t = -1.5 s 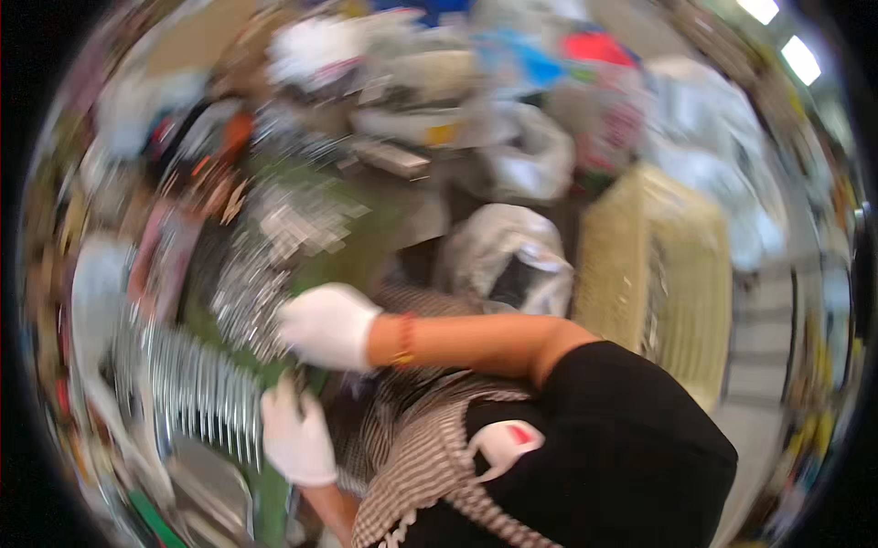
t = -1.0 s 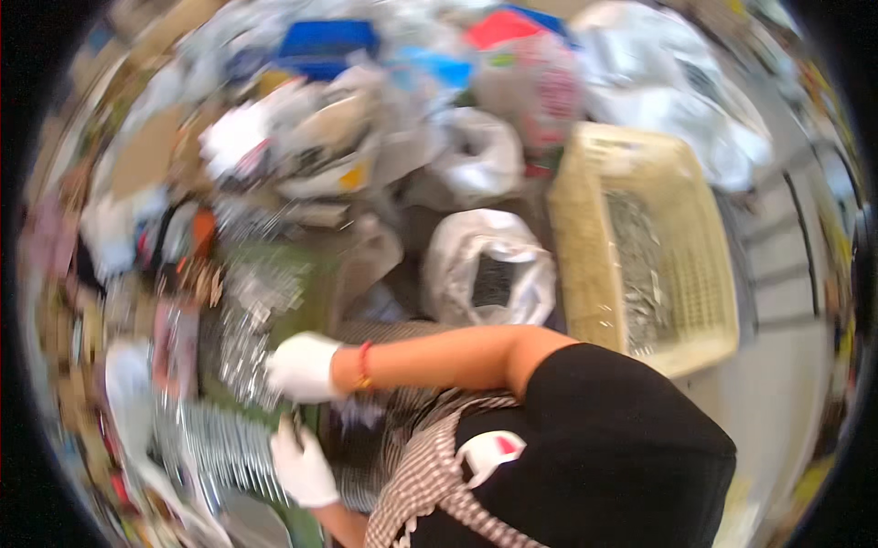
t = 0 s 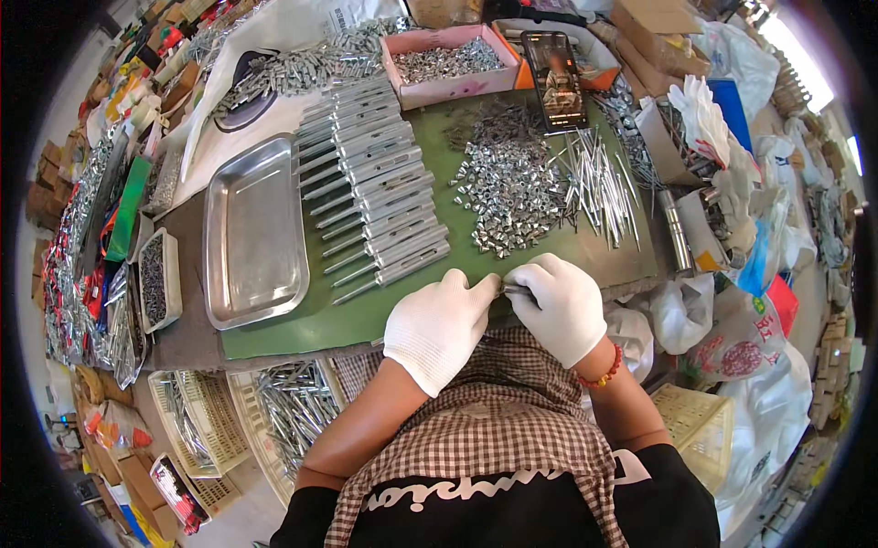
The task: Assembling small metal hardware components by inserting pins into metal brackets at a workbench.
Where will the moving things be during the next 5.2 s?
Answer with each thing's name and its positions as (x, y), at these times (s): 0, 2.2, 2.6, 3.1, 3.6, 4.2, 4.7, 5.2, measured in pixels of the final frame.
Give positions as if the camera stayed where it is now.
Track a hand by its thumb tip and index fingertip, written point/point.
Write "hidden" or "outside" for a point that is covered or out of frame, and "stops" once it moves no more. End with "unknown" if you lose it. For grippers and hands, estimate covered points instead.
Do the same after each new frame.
long metal bracket with rod: (410, 263) (421, 255) (420, 273) (462, 293) (476, 302) (495, 298) (489, 290) (496, 290)
small dark metal hand tool: (521, 290) (527, 248) (521, 250) (520, 262) (520, 275) (570, 249) (539, 283) (562, 244)
left hand: (479, 306)/(488, 284) (430, 274)/(424, 260) (425, 282)/(419, 259) (470, 304)/(469, 273) (479, 315)/(482, 281) (476, 310)/(490, 290) (477, 305)/(487, 283) (477, 304)/(484, 284)
right hand: (517, 289)/(515, 283) (518, 251)/(503, 250) (520, 256)/(492, 243) (509, 265)/(491, 273) (510, 279)/(512, 292) (549, 251)/(553, 244) (523, 284)/(527, 272) (540, 243)/(549, 233)

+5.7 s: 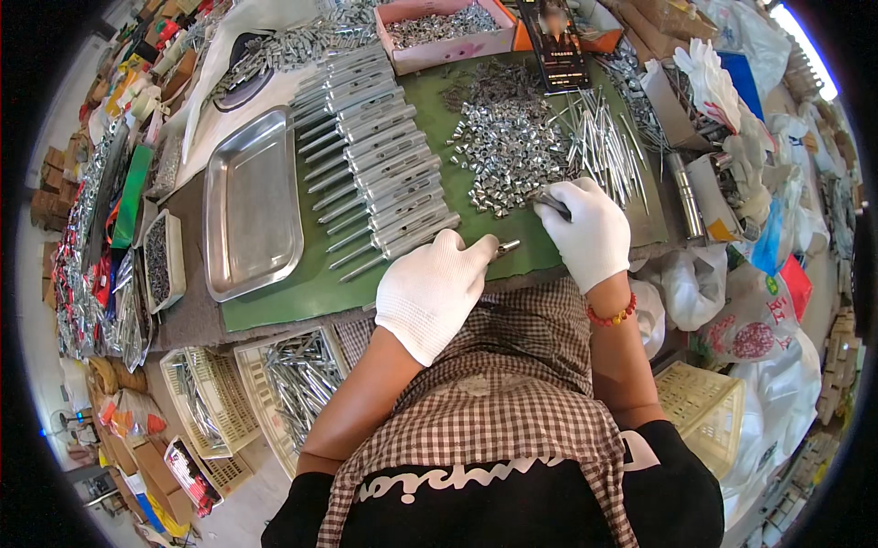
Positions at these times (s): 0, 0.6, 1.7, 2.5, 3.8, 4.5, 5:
long metal bracket with rod: (494, 251) (485, 252) (491, 250) (373, 321) hidden hidden hidden
long metal bracket with rod: (418, 236) (418, 236) (418, 236) (418, 236) (490, 253) stops
small dark metal hand tool: (554, 205) (530, 253) (557, 202) (558, 210) (541, 218) (545, 233) (548, 239)
left hand: (476, 266)/(484, 248) (476, 264)/(486, 245) (482, 266)/(490, 246) (379, 329)/(369, 313) (481, 273)/(482, 240) (470, 265)/(490, 239) (471, 267)/(489, 242)
right hand: (542, 204)/(549, 199) (518, 251)/(518, 243) (583, 171)/(544, 204) (570, 179)/(540, 207) (529, 222)/(505, 221) (522, 245)/(521, 232) (527, 253)/(523, 238)

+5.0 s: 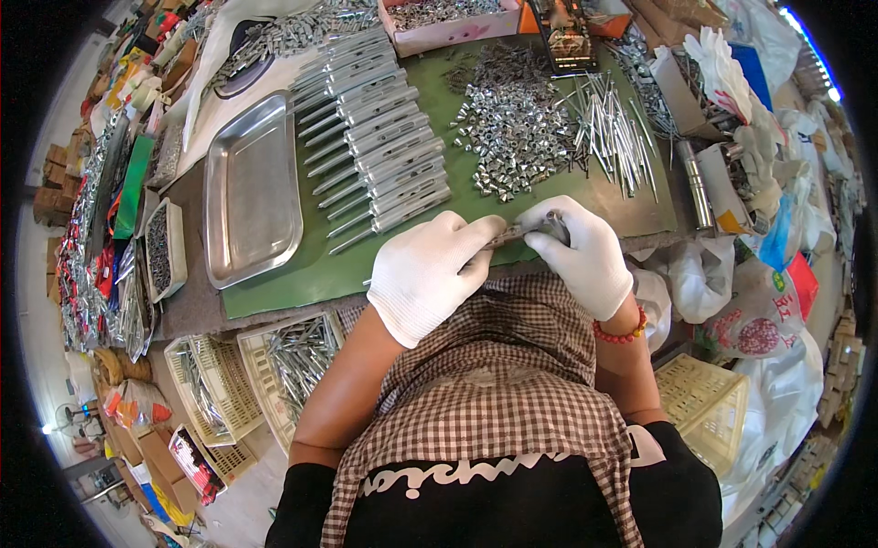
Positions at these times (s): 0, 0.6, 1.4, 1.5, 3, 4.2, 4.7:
long metal bracket with rod: (497, 238) (503, 235) (501, 235) (502, 234) (495, 240) (473, 250) (378, 296)
small dark metal hand tool: (554, 226) (550, 191) (546, 199) (545, 198) (531, 239) (554, 215) (579, 191)
left hand: (475, 253)/(493, 228) (481, 252)/(494, 232) (482, 251)/(493, 231) (482, 250)/(492, 231) (483, 255)/(497, 229) (489, 249)/(486, 241) (390, 299)/(375, 285)
right hand: (532, 239)/(529, 224) (543, 195)/(541, 181) (533, 202)/(536, 193) (532, 200)/(536, 192) (524, 238)/(526, 232) (564, 177)/(534, 223) (602, 156)/(566, 201)

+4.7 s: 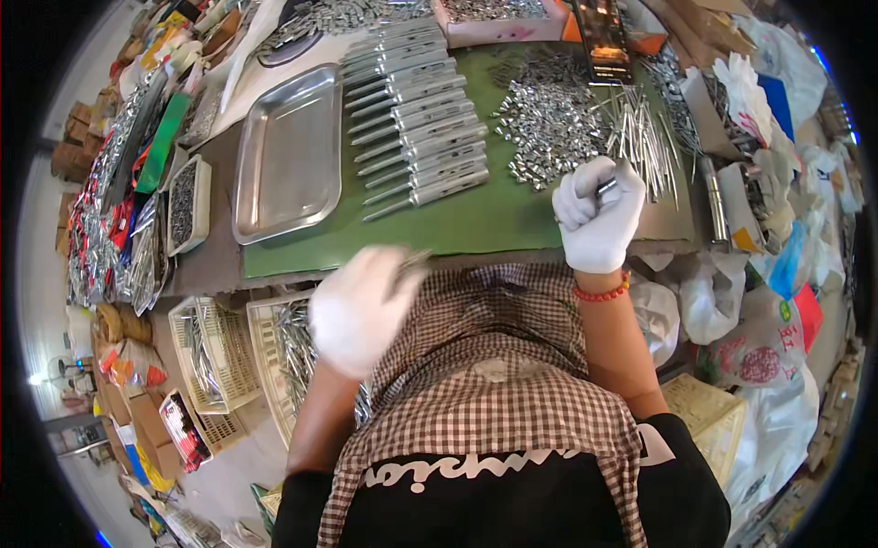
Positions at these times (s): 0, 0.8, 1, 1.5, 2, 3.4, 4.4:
long metal bracket with rod: (447, 186) (451, 188) (478, 196) (518, 224) (527, 223) (522, 230) (529, 227)
small dark metal hand tool: (605, 188) (574, 187) (559, 193) (571, 210) (575, 219) (551, 237) (581, 193)
left hand: (414, 274)/(401, 259) (444, 202)/(440, 184) (471, 220)/(472, 198) (503, 240)/(518, 208) (505, 234)/(527, 214) (509, 244)/(519, 224) (508, 243)/(520, 225)
right hand: (628, 157)/(592, 196) (562, 189)/(535, 176) (551, 194)/(525, 187) (550, 219)/(545, 225) (554, 227)/(554, 209) (546, 234)/(547, 223) (577, 193)/(579, 186)

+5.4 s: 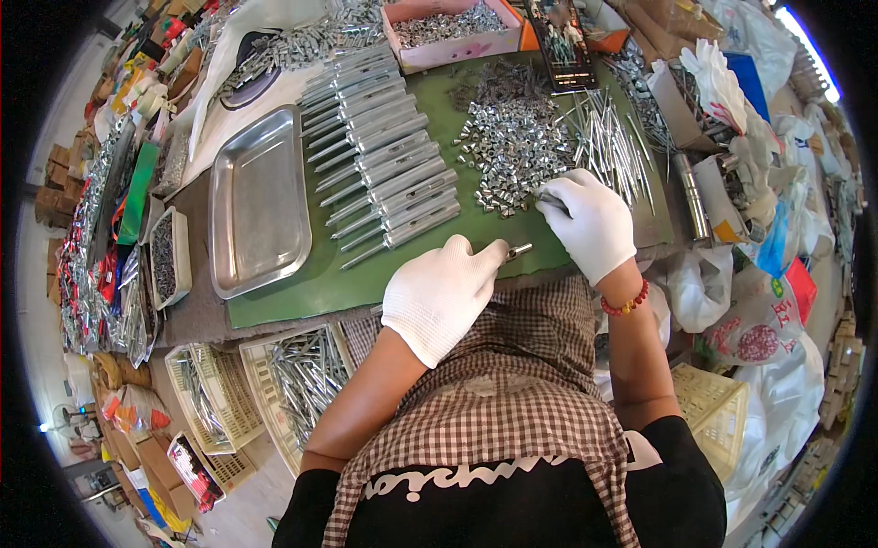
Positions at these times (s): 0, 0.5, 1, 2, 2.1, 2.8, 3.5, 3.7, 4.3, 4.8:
long metal bracket with rod: (502, 255) (502, 254) (496, 255) (506, 250) (505, 250) (481, 268) hidden hidden hidden hidden
long metal bracket with rod: (420, 223) (420, 223) (420, 223) (420, 223) (420, 223) (420, 223) (420, 223) (430, 220) (489, 243) (491, 260)
small dark metal hand tool: (553, 201) (557, 208) (532, 255) (576, 205) (576, 201) (565, 224) (562, 204) (547, 215) (537, 218) (543, 227)
left hand: (485, 272)/(495, 250) (484, 272)/(494, 253) (486, 272)/(494, 251) (487, 269)/(499, 246) (488, 268)/(499, 246) (505, 261)/(493, 254) (390, 298)/(383, 275) (436, 243)/(431, 219) (474, 263)/(472, 231) (484, 276)/(484, 243)
right hand: (544, 205)/(545, 194) (548, 210)/(549, 199) (523, 256)/(521, 245) (590, 177)/(558, 208) (590, 173)/(556, 206) (573, 191)/(542, 234) (569, 180)/(542, 213) (538, 202)/(524, 208) (524, 222)/(503, 224) (526, 230)/(517, 243)

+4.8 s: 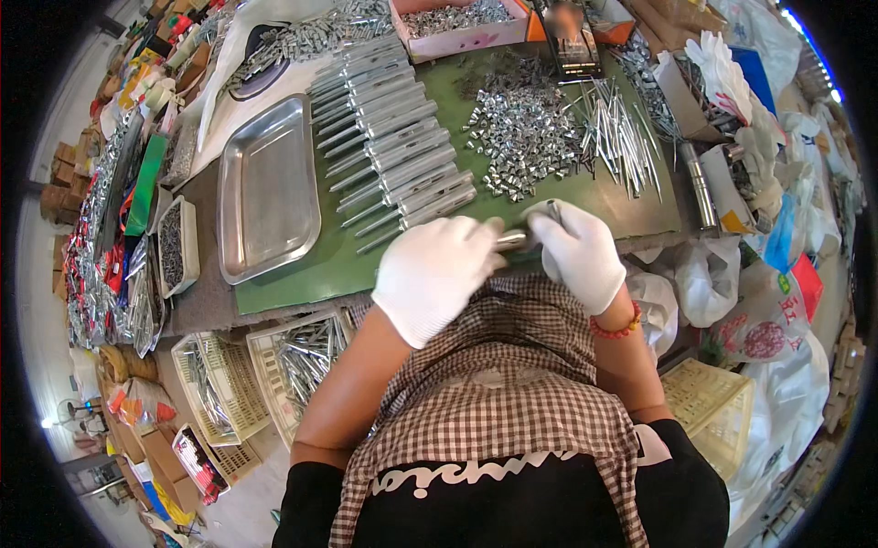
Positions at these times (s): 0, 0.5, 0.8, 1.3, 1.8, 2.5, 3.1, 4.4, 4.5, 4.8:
long metal bracket with rod: (499, 242) (511, 240) (512, 239) (511, 237) (508, 234) (512, 238) (512, 236) (508, 239) (509, 239) (515, 234)
small dark metal hand tool: (551, 212) (565, 216) (562, 217) (541, 160) (543, 225) (565, 220) (585, 199) (534, 240) (536, 242) (567, 201)
left hand: (492, 260)/(493, 227) (486, 257)/(508, 227) (490, 255)/(514, 229) (491, 254)/(503, 235) stops
right hand: (534, 215)/(525, 228) (544, 223)/(545, 242) (543, 221)/(547, 241) (538, 163)/(539, 156) (532, 224)/(526, 216) (547, 216)/(550, 205) (570, 198)/(577, 193) (530, 241)/(537, 233) (531, 243)/(540, 236) (561, 184)/(541, 202)

